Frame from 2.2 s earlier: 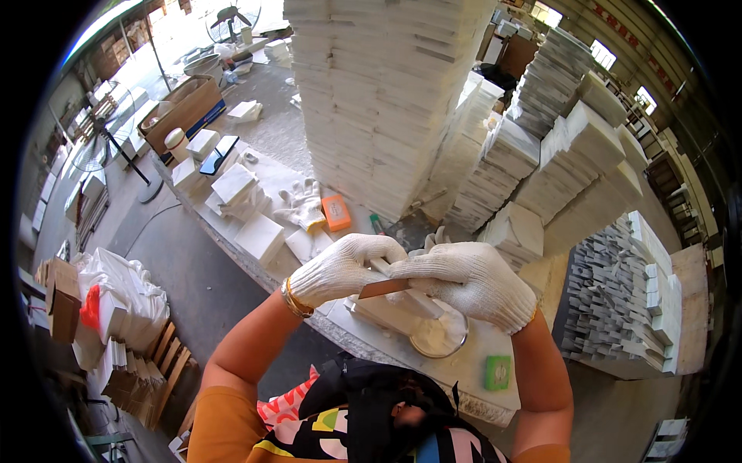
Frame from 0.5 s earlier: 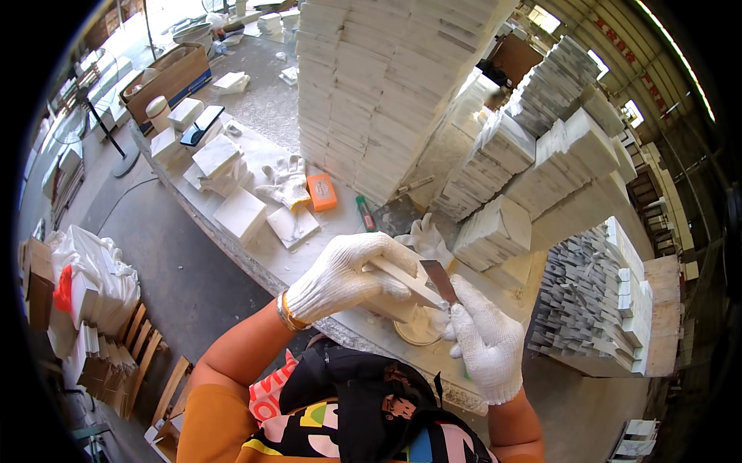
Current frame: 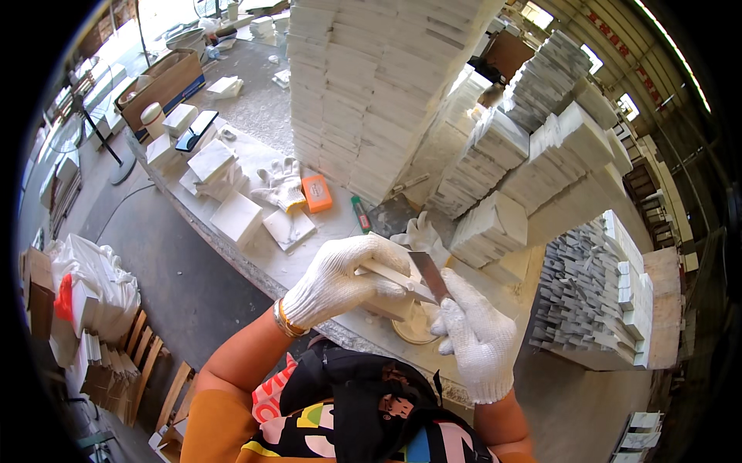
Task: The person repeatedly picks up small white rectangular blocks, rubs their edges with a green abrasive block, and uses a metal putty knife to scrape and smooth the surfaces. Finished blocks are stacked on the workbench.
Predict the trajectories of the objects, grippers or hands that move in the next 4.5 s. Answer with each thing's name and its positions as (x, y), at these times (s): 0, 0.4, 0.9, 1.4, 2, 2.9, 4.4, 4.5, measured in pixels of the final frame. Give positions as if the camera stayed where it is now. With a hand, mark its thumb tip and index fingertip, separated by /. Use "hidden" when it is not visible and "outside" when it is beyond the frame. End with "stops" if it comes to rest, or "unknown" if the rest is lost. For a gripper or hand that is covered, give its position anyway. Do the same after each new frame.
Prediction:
metal putty knife: (430, 277) (481, 298) (438, 291) (419, 289) (419, 289) (420, 290) (424, 286) (427, 287)
white square marble tile: (398, 281) (401, 287) (394, 288) (390, 296) stops
left hand: (391, 291)/(397, 269) (413, 268)/(420, 238) (386, 325)/(414, 253) (368, 349)/(405, 263) (371, 351)/(409, 261) (368, 349)/(405, 260) (374, 348)/(413, 258) (375, 347)/(414, 257)
right hand: (447, 311)/(447, 274) (488, 320)/(487, 294) (456, 306)/(447, 289) (440, 303)/(430, 287) (442, 305)/(431, 287) (441, 321)/(431, 293) (439, 315)/(432, 288) (443, 314)/(435, 287)

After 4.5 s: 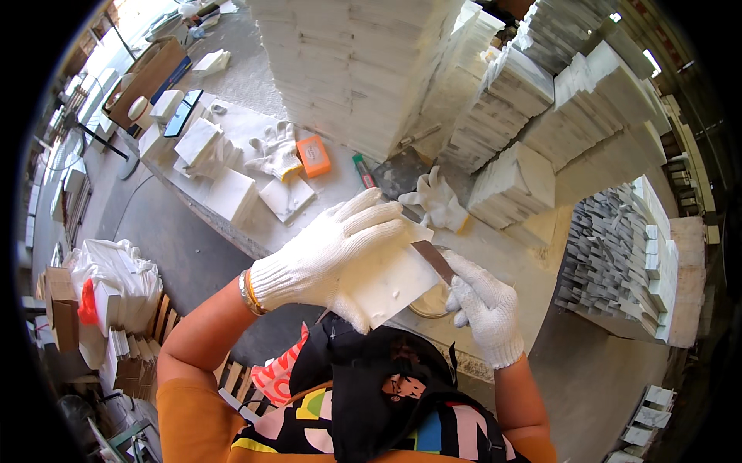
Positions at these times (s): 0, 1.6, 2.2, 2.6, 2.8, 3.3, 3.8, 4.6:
metal putty knife: (435, 260) (367, 319) (408, 270) (413, 269) (401, 292) (414, 265) (424, 237) (400, 278)
left hand: (370, 338)/(412, 230) (312, 303)/(310, 235) (367, 323)/(394, 240) (379, 329)/(399, 242) (370, 322)/(397, 244) (377, 322)/(393, 236) (380, 327)/(397, 238) (371, 314)/(366, 230)
right hand: (453, 293)/(444, 260) (402, 344)/(390, 309) (441, 296)/(430, 272) (436, 301)/(430, 274) (430, 311)/(423, 289) (431, 300)/(426, 275) (456, 257)/(442, 234) (435, 295)/(428, 274)

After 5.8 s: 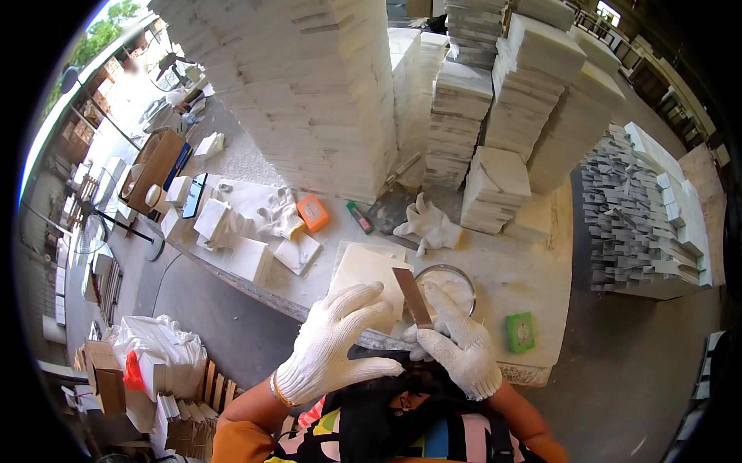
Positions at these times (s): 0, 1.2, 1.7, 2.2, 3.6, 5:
metal putty knife: (412, 296) (461, 308) (455, 309) (466, 286) (361, 288) (386, 265)
white square marble tile: hidden (331, 254) (353, 284) (371, 264) stops
left hand: (395, 368)/(387, 307) (309, 260)/(313, 240) (330, 249)/(347, 247) (343, 253)/(362, 238) (369, 276)/(376, 249) (365, 265)/(372, 246)
right hand: (423, 337)/(424, 291) (471, 325)/(471, 303) (466, 327)/(468, 304) (477, 289)/(471, 287) (398, 279)/(368, 258) (424, 274)/(404, 256)

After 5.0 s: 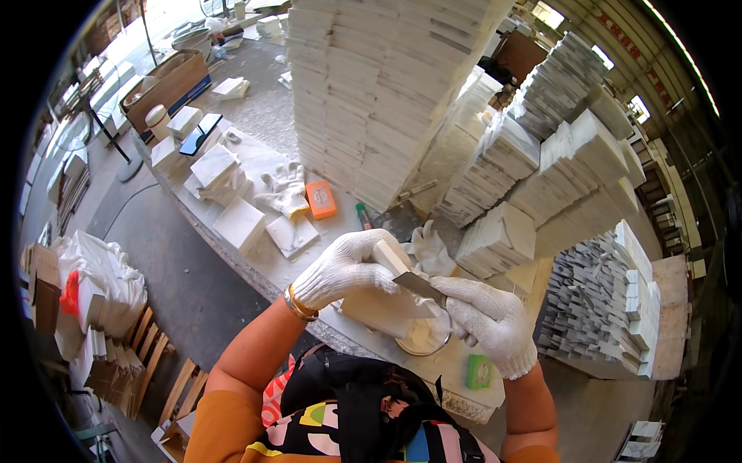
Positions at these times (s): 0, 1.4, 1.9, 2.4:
metal putty knife: (420, 287) (417, 294) (404, 294) (400, 319)
white square marble tile: (401, 278) (392, 293) stops
left hand: (398, 281)/(402, 262) (400, 305)/(420, 256) (388, 328)/(419, 261) (383, 330)/(410, 257)
right hand: (454, 306)/(438, 283) (433, 308)/(421, 294) (416, 307)/(398, 294) (413, 324)/(396, 310)

